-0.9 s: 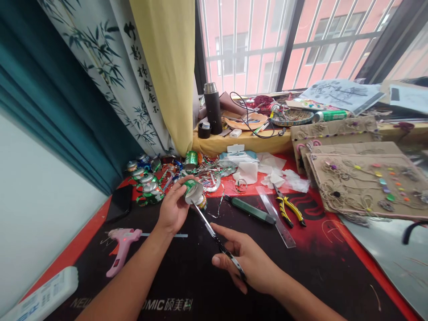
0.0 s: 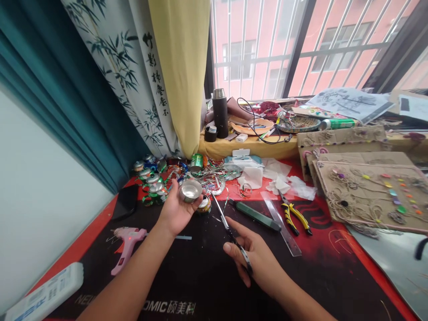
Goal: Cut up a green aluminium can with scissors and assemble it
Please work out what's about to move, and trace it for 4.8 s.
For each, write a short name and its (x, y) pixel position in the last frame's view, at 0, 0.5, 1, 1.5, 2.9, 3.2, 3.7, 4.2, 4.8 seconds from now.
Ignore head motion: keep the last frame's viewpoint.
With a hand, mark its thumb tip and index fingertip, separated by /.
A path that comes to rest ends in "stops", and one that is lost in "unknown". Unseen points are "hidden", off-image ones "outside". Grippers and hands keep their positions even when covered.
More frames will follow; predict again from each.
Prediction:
green can bottom half: (191, 191) (195, 189) (194, 186) (201, 189) (202, 189) (192, 187) (189, 186) (192, 190) (191, 191)
black-handled scissors: (229, 232) (229, 232) (230, 231) (232, 232) (225, 238) (224, 239) (222, 241) (222, 241) (219, 243)
left hand: (178, 177)/(193, 180) (189, 180)/(198, 182) (192, 184)/(192, 178) (203, 192)/(200, 176) (201, 191)/(201, 178) (190, 182)/(193, 177) (180, 177)/(192, 181) (184, 180)/(197, 182) (183, 180)/(196, 183)
right hand: (220, 242)/(222, 219) (221, 240)/(223, 218) (224, 243)/(223, 217) (233, 241)/(221, 215) (225, 254)/(214, 223) (224, 254)/(216, 222) (221, 259)/(214, 225) (218, 266)/(213, 224) (213, 271)/(212, 227)

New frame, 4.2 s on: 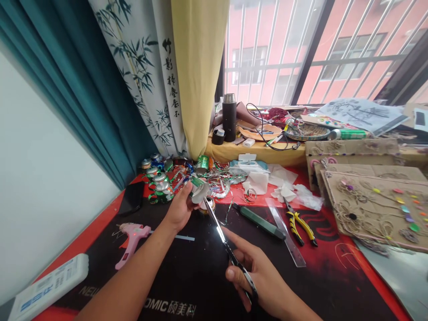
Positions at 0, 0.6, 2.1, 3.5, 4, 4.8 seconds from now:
black-handled scissors: (226, 244) (223, 247) (225, 245) (226, 243) (226, 243) (234, 236)
left hand: (192, 181)/(203, 183) (191, 181)/(202, 184) (202, 187)/(207, 195) (202, 186)/(207, 195) (202, 186)/(205, 196) (192, 179)/(195, 188)
right hand: (223, 269)/(217, 227) (217, 273)/(216, 229) (216, 269)/(218, 229) (214, 266)/(218, 228) (217, 267)/(218, 228) (220, 255)/(227, 220)

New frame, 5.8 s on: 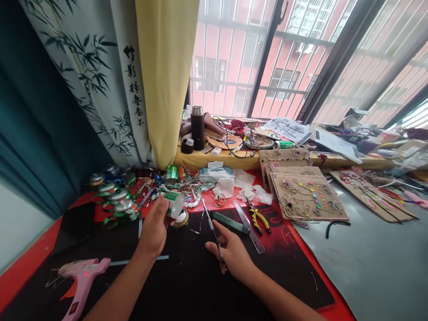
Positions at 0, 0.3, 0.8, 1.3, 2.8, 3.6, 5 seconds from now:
green can bottom half: (175, 204) (173, 204) (177, 206) (176, 204) (171, 204) (175, 204) (209, 221)
black-handled scissors: (215, 235) (221, 241) (229, 250) (222, 241) (241, 261) stops
green utility knife: (231, 223) (231, 223) (231, 223) (231, 223) (231, 223) (216, 215) (231, 208)
thin aluminium offcut strip: (200, 223) (200, 223) (200, 223) (200, 223) (188, 188) hidden hidden
left hand: (167, 198)/(169, 205) (166, 196)/(169, 205) (171, 197)/(175, 202) (169, 196)/(175, 203) (165, 195)/(171, 195) (167, 197)/(171, 208) (203, 216)/(207, 214)
right hand: (204, 243)/(210, 220) (216, 258)/(218, 228) (234, 277)/(228, 238) (242, 281)/(224, 239) (190, 189)/(188, 188) (211, 228)/(208, 230) (206, 232)/(201, 220)

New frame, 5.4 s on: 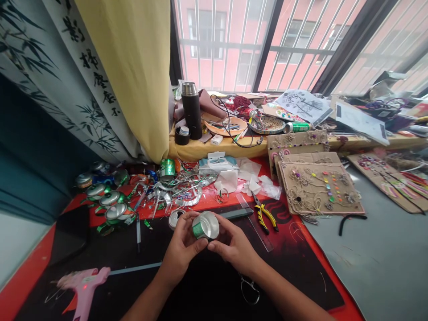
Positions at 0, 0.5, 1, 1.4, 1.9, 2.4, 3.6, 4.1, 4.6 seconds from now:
left hand: (206, 237)/(198, 215) (201, 235)/(205, 214) stops
right hand: (206, 248)/(203, 215) (209, 243)/(204, 222) (209, 237)/(204, 217) (210, 235)/(204, 219) (212, 234)/(207, 216) stops

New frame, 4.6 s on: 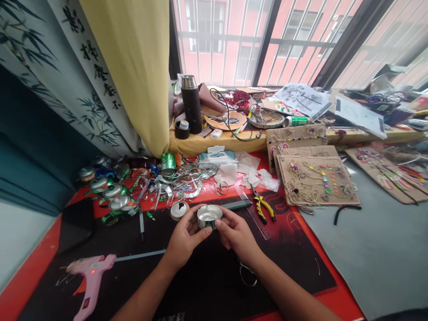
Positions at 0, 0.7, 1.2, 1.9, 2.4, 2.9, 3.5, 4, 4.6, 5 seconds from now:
green can bottom half: (209, 217) (205, 216) (207, 220) (217, 218) (213, 224) (214, 221) (216, 217) (216, 219) (216, 223) (213, 217)
green and yellow can top half: (179, 210) (179, 210) (179, 210) (179, 210) (181, 212) (182, 210) (198, 217) (201, 217) (201, 220) (196, 216)
left hand: (212, 227)/(206, 207) (211, 227)/(200, 204) (214, 232)/(203, 206) (184, 209)/(181, 191) (182, 217)/(189, 201) (180, 205)/(181, 193) (200, 215)/(197, 204) (203, 218)/(199, 206) (212, 230)/(203, 208) (207, 222)/(198, 204)
right hand: (214, 221)/(210, 208) (213, 216)/(205, 210) (219, 210)/(202, 209) (230, 209)/(212, 221) (223, 217)/(206, 218) (224, 212)/(208, 218) (222, 209)/(211, 215) (220, 211)/(210, 217) (219, 215)/(208, 219) (215, 226)/(210, 204)

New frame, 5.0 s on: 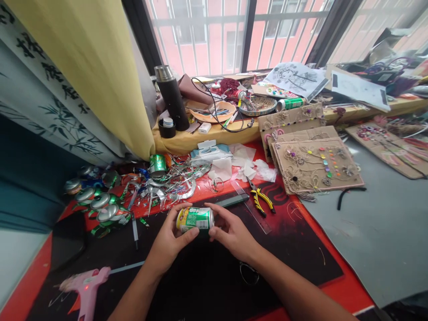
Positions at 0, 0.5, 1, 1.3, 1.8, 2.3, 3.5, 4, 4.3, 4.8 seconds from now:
left hand: (199, 225)/(190, 206) (197, 223)/(193, 202) (191, 216)/(191, 203) (194, 220)/(192, 205) (198, 224)/(191, 204) (200, 227)/(194, 206) stops
right hand: (206, 229)/(203, 205) (200, 233)/(203, 211) (206, 222)/(203, 211) (207, 220)/(203, 210) (203, 226)/(201, 212) (201, 232)/(200, 217) (202, 226)/(201, 211) (203, 226)/(200, 213) (201, 230)/(200, 215) (201, 232)/(204, 204)

